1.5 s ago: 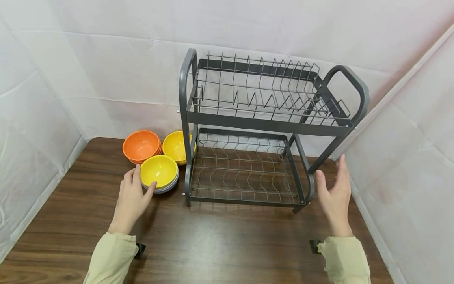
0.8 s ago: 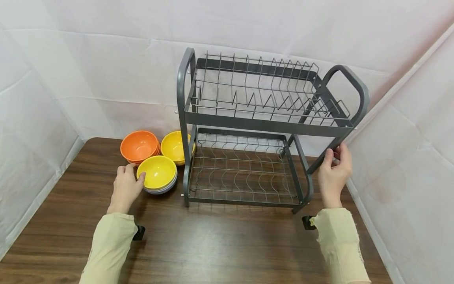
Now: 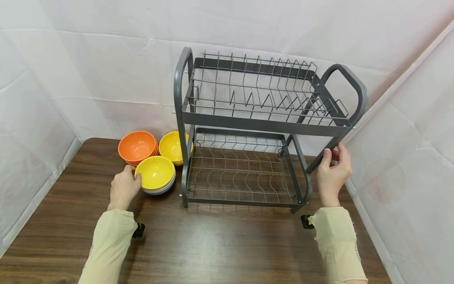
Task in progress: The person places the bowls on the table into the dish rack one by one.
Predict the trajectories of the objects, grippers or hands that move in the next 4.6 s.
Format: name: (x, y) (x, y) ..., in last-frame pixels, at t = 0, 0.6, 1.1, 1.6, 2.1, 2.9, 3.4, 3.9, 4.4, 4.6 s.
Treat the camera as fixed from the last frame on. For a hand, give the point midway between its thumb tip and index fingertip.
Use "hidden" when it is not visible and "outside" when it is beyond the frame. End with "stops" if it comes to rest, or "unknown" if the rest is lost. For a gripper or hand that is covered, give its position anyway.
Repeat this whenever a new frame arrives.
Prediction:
yellow bowl: (155, 173) (155, 172) (153, 171) (153, 178) (163, 197) (193, 224) (204, 232) (210, 235) (214, 236) (215, 238)
left hand: (145, 171) (145, 171) (143, 169) (140, 173) (151, 189) (183, 210) (193, 216) (201, 218) (204, 219) (205, 220)
right hand: (332, 144) (333, 145) (333, 145) (333, 145) (333, 146) (333, 146) (327, 153) (247, 222) (223, 254) (222, 267)

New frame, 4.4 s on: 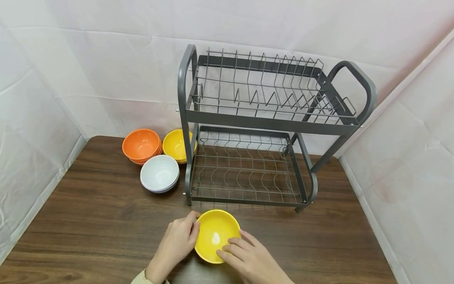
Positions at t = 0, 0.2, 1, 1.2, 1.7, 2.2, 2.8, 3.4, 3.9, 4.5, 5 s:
yellow bowl: (217, 236) (218, 237) (222, 234) (224, 230) (227, 217) (230, 189) (228, 169) (225, 160) (222, 156) (216, 150) (215, 144)
left hand: (207, 218) (208, 219) (210, 213) (203, 197) (196, 171) stops
right hand: (227, 254) (225, 267) (229, 260) (235, 250) (238, 235) (239, 203) (243, 174) (243, 163) (238, 160) (232, 154) (231, 148)

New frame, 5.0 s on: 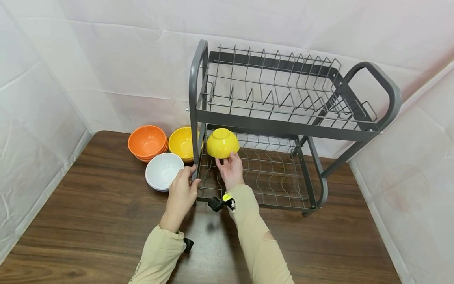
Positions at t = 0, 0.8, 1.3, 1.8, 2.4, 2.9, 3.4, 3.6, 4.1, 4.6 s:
right hand: (238, 148) (237, 142) (235, 142) (235, 144) (236, 143) (254, 148) (286, 168) (309, 169) (360, 156) (353, 150)

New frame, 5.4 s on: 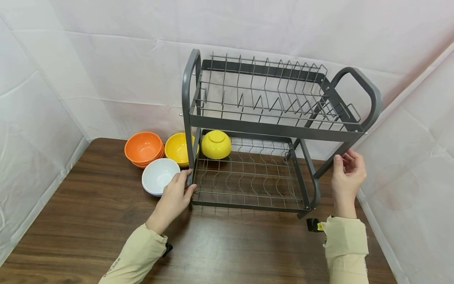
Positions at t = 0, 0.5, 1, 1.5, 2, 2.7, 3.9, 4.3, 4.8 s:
white bowl: (160, 176) (160, 176) (160, 176) (161, 176) (163, 177) (160, 176) (164, 209) (180, 224) (201, 231)
left hand: (200, 176) (163, 167) (152, 176) (153, 176) (152, 174) (151, 168) (156, 193) (174, 204) (194, 211)

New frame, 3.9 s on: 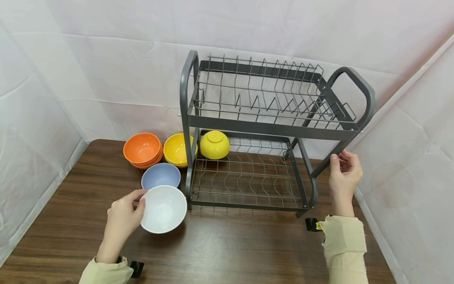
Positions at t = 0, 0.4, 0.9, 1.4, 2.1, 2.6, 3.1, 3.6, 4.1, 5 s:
white bowl: (163, 209) (179, 223) (200, 231) (222, 235) (229, 238) (228, 236) (231, 226) (236, 212) (239, 185) (249, 161)
left hand: (154, 193) (173, 204) (193, 211) (214, 214) (222, 214) (220, 213) (220, 203) (198, 181) stops
right hand: (337, 151) (336, 152) (335, 157) (265, 213) (240, 260) (243, 258) (245, 249) (246, 231) (257, 198) (265, 165)

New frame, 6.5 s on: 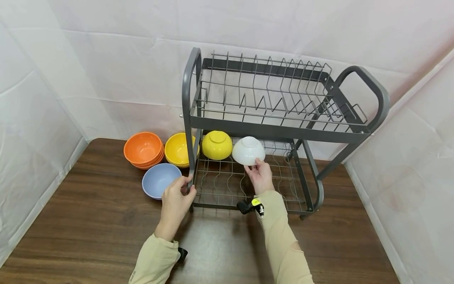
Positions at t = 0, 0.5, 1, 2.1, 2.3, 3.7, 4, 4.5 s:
left hand: (200, 181) (200, 182) (200, 181) (200, 183) (200, 183) (201, 184) (201, 184) (175, 175)
right hand: (263, 155) (259, 150) (262, 151) (304, 154) unknown

